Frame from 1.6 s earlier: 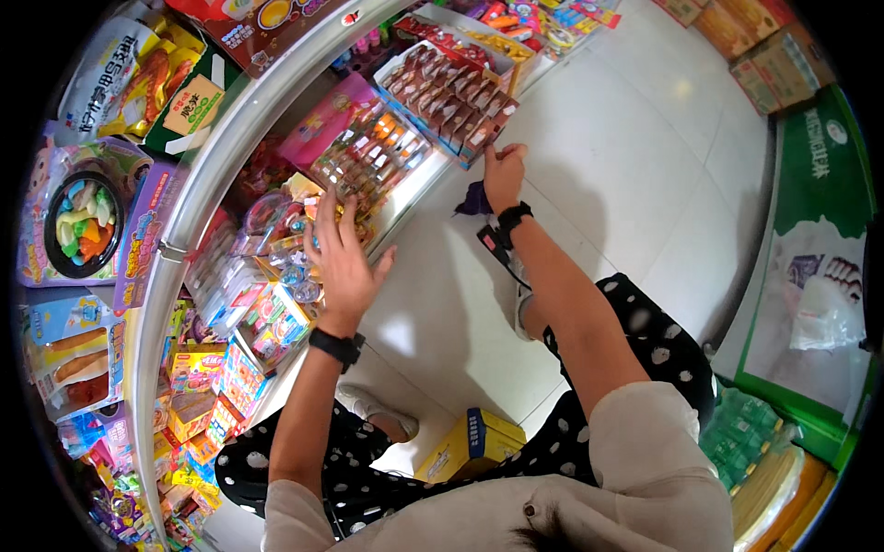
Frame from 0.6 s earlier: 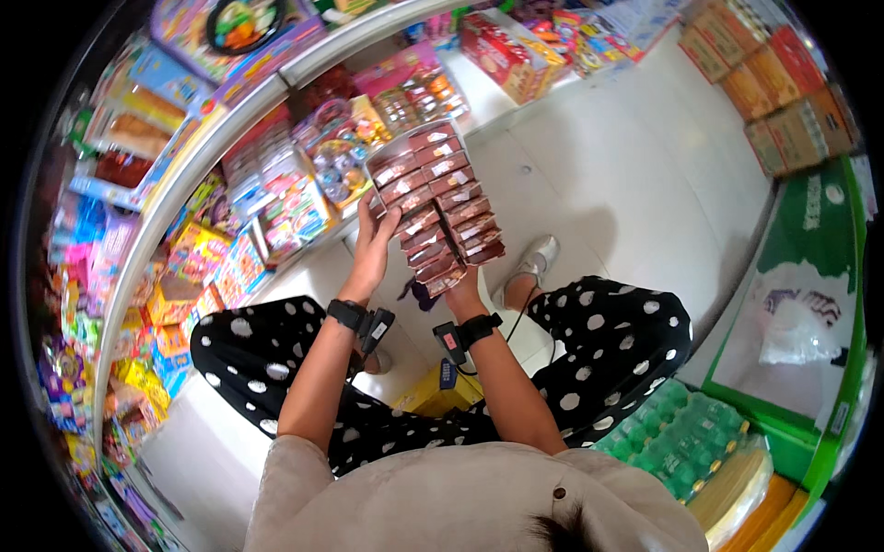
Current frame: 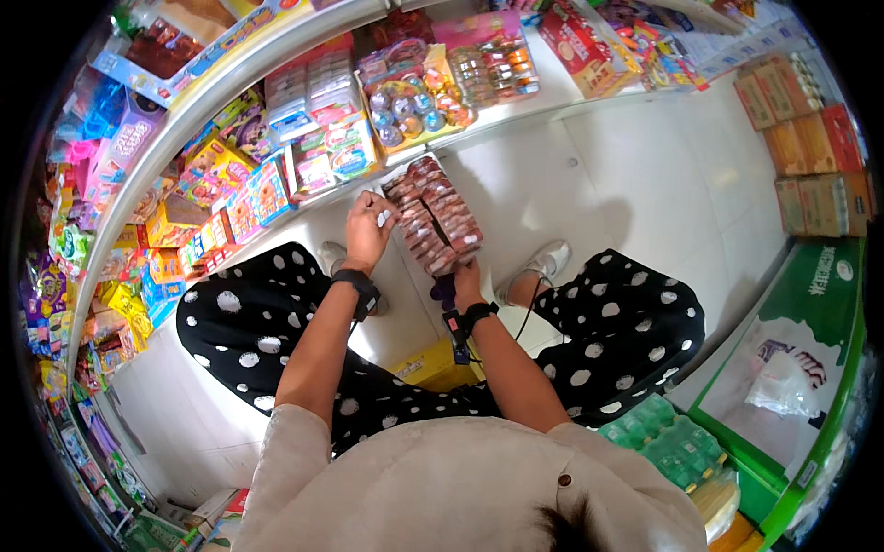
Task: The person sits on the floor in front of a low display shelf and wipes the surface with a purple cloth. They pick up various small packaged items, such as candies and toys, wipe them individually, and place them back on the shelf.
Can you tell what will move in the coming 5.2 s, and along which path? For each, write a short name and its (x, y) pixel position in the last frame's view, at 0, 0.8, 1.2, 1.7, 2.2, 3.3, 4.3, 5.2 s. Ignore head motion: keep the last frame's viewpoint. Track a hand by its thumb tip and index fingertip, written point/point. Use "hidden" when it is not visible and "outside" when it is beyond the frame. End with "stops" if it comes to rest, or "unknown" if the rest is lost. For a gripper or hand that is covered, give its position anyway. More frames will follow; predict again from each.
purple cloth: (443, 290) (473, 238) (423, 256) (436, 271) (458, 251) (563, 195) (527, 217) (443, 264)
red candy packet with brown top: (385, 215) (407, 214) (392, 223) (406, 257) (394, 259) (426, 274) hidden (455, 288)
teal candy packet with brown top: hidden hidden hidden hidden hidden hidden (414, 258) (422, 235)
left hand: (395, 215)/(392, 211) (389, 210)/(379, 198) (380, 237)/(392, 218) (380, 250)/(408, 242) (357, 235)/(379, 225) (421, 271)/(422, 274) (427, 269)/(419, 258) (430, 262)/(407, 237)
right hand: (451, 254)/(457, 247) (466, 289)/(486, 247) (443, 280)/(422, 271) (454, 274)/(453, 276) (451, 268)/(476, 204) (565, 191)/(573, 156) (525, 207)/(535, 180) (465, 268)/(444, 251)

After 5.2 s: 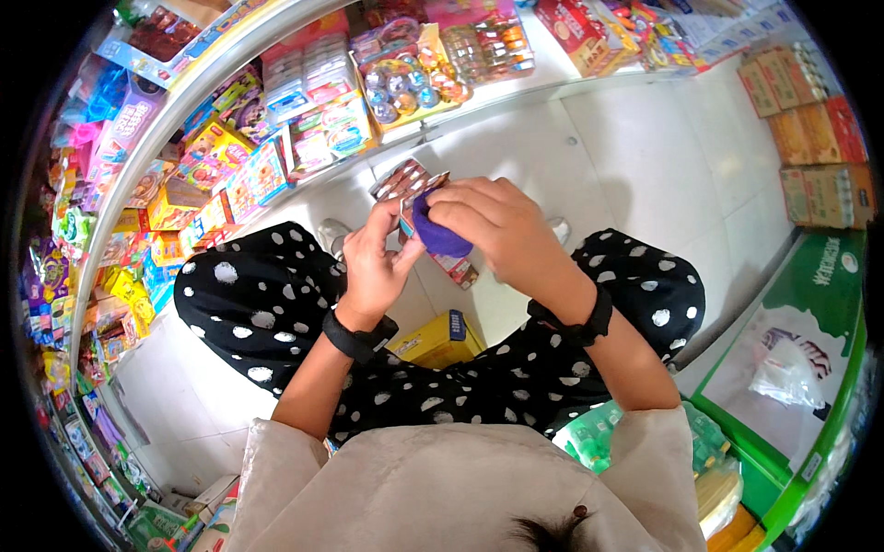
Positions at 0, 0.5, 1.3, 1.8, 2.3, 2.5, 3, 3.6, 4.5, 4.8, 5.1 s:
purple cloth: (438, 228) (547, 155) (546, 168) (556, 167) (560, 171) (555, 165) (529, 173) (525, 180) (512, 185) (475, 184) (456, 179)
red candy packet with brown top: (457, 269) (457, 269) (457, 269) (457, 269) (452, 260) (452, 255) (441, 232) hidden hidden (467, 260) (467, 260)
teal candy packet with brown top: (418, 201) (422, 236) (428, 226) hidden hidden hidden hidden hidden (441, 235) stops
blue candy packet with brown top: hidden hidden hidden hidden hidden hidden hidden hidden (406, 209) (418, 185) (429, 170)
left hand: (426, 229)/(403, 203) (426, 250)/(411, 238) (424, 245)/(417, 234) (423, 261)/(405, 254) (466, 282)/(482, 272) (462, 279)/(482, 267) (426, 248)/(439, 229) (438, 247)/(449, 232) (396, 205)/(394, 204) (396, 173)/(395, 175) (420, 183)/(424, 179)
right hand: (460, 232)/(439, 214) (578, 163)/(560, 118) (575, 175)/(557, 134) (575, 173)/(566, 134) (587, 187)/(568, 143) (573, 184)/(563, 141) (556, 180)/(538, 139) (552, 184)/(531, 145) (522, 177)/(520, 153) (474, 174)/(486, 152) (441, 201)/(469, 156)

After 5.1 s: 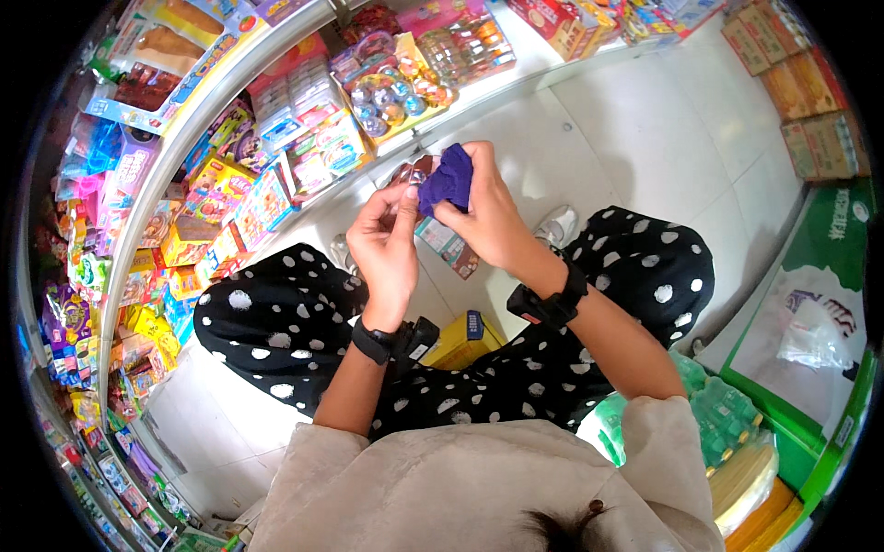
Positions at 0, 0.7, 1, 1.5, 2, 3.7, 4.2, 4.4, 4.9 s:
purple cloth: (446, 181) (543, 142) (512, 250) (465, 311) (450, 309) (460, 236) (473, 238) (484, 200) (447, 182)
red candy packet with brown top: (463, 259) (463, 259) (463, 259) (429, 280) hidden (431, 234) hidden hidden hidden
blue candy packet with brown top: (417, 175) (403, 209) (411, 222) (411, 226) (424, 233) hidden hidden hidden hidden
left hand: (410, 190)/(414, 185) (368, 199)/(368, 205) (393, 212)/(388, 215) (395, 224)/(389, 224) (419, 239)/(414, 238) (429, 219)/(438, 232) (438, 233)/(431, 222) (446, 221)/(438, 207) (433, 193)/(432, 189)
right hand: (434, 204)/(455, 156) (537, 119)/(566, 97) (485, 234)/(503, 200) (445, 308)/(440, 279) (429, 310)/(426, 286) (453, 243)/(455, 225) (466, 220)/(474, 207) (483, 179)/(494, 167) (450, 179)/(442, 170)

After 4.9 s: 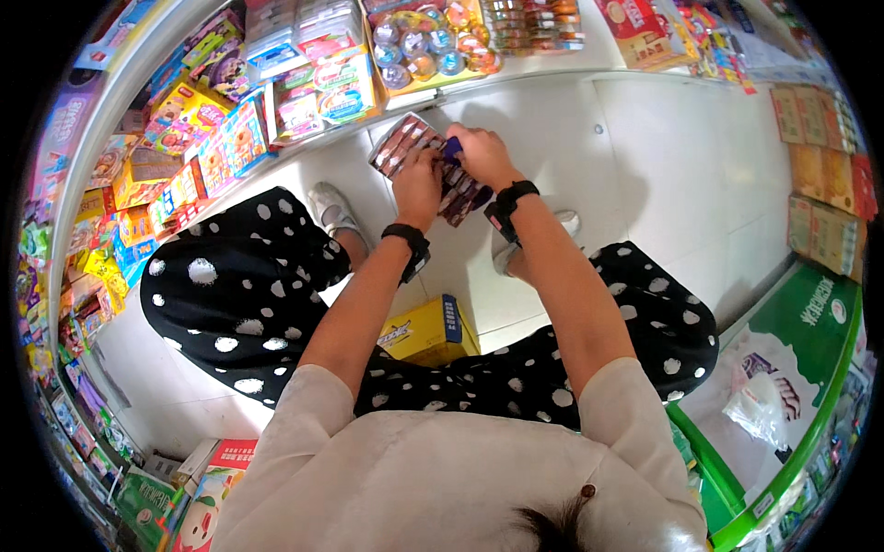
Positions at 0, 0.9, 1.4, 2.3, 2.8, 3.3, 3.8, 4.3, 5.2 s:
purple cloth: (456, 155) (479, 144) (466, 170) (489, 173) (471, 177) (479, 170) (443, 148) (436, 143) (480, 150)
left hand: (437, 163)/(437, 159) (432, 159)/(431, 159) (444, 174)/(441, 171) (450, 177)/(445, 173) (452, 177)/(447, 174) (453, 176)/(446, 174) (438, 202)/(431, 175) (453, 217)/(441, 181) (358, 149)/(356, 153)
right hand: (460, 151)/(453, 139) (470, 138)/(483, 127) (461, 169)/(461, 153) (481, 158)/(488, 146) (470, 174)/(471, 154) (480, 158)/(481, 146) (445, 154)/(440, 138) (444, 143)/(443, 141) (455, 126)/(467, 105)

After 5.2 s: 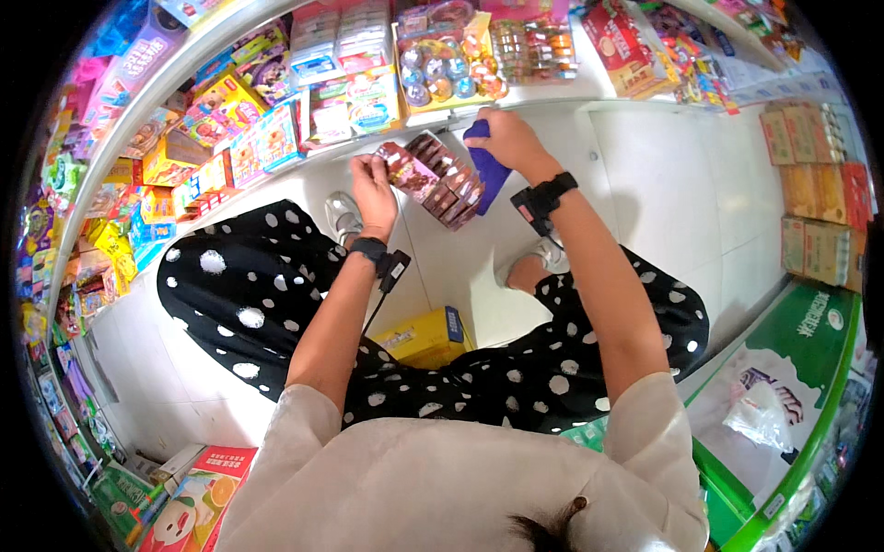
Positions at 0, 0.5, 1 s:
purple cloth: (486, 166) (505, 241) (481, 244)
left hand: (379, 158)/(377, 162) (354, 113)/(365, 102) (318, 129)/(452, 107)
right hand: (466, 143)/(476, 126) (451, 204)/(453, 185) (433, 237)/(437, 195)

